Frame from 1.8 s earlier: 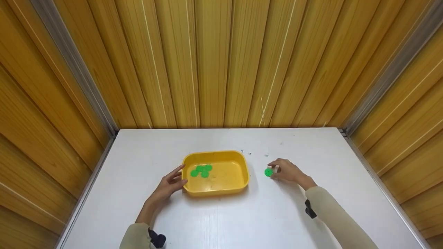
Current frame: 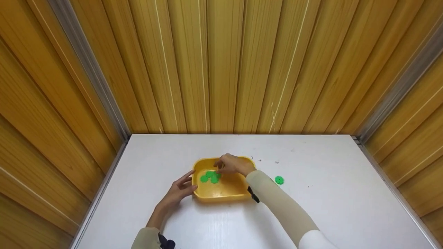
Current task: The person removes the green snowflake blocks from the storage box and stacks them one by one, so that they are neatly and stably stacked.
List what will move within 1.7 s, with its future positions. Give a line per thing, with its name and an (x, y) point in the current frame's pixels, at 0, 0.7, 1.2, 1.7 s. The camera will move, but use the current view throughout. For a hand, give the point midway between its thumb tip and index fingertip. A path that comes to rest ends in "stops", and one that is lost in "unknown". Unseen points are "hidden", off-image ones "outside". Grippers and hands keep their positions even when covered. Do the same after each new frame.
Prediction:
green snowflake block: (217, 174) (222, 174) (226, 177) (227, 177)
right hand: (219, 171) (226, 178) (228, 179) (230, 179)

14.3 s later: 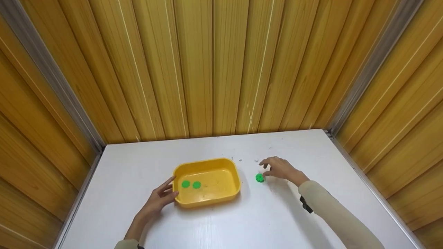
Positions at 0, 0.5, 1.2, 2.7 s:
green snowflake block: (197, 185) (197, 185) (196, 185) (221, 170)
right hand: (265, 173) (232, 164) (199, 188) (225, 174)

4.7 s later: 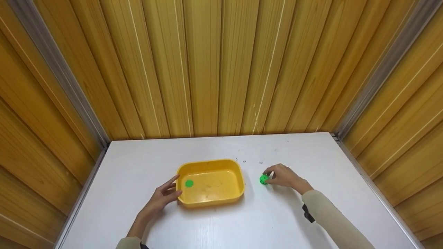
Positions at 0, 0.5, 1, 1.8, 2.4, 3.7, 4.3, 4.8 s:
green snowflake block: (189, 183) (189, 183) (189, 183) (189, 183) (189, 183) (187, 185) (189, 189) (203, 184)
right hand: (267, 181) (268, 182) (268, 182) (268, 180) (253, 167) (191, 188) (193, 192) (205, 187)

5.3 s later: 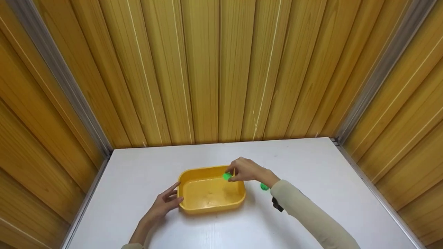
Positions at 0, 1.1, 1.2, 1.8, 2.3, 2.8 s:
green snowflake block: (227, 176) (263, 174) (264, 176) (265, 183) stops
right hand: (231, 181) (267, 178) (268, 180) (269, 186) stops

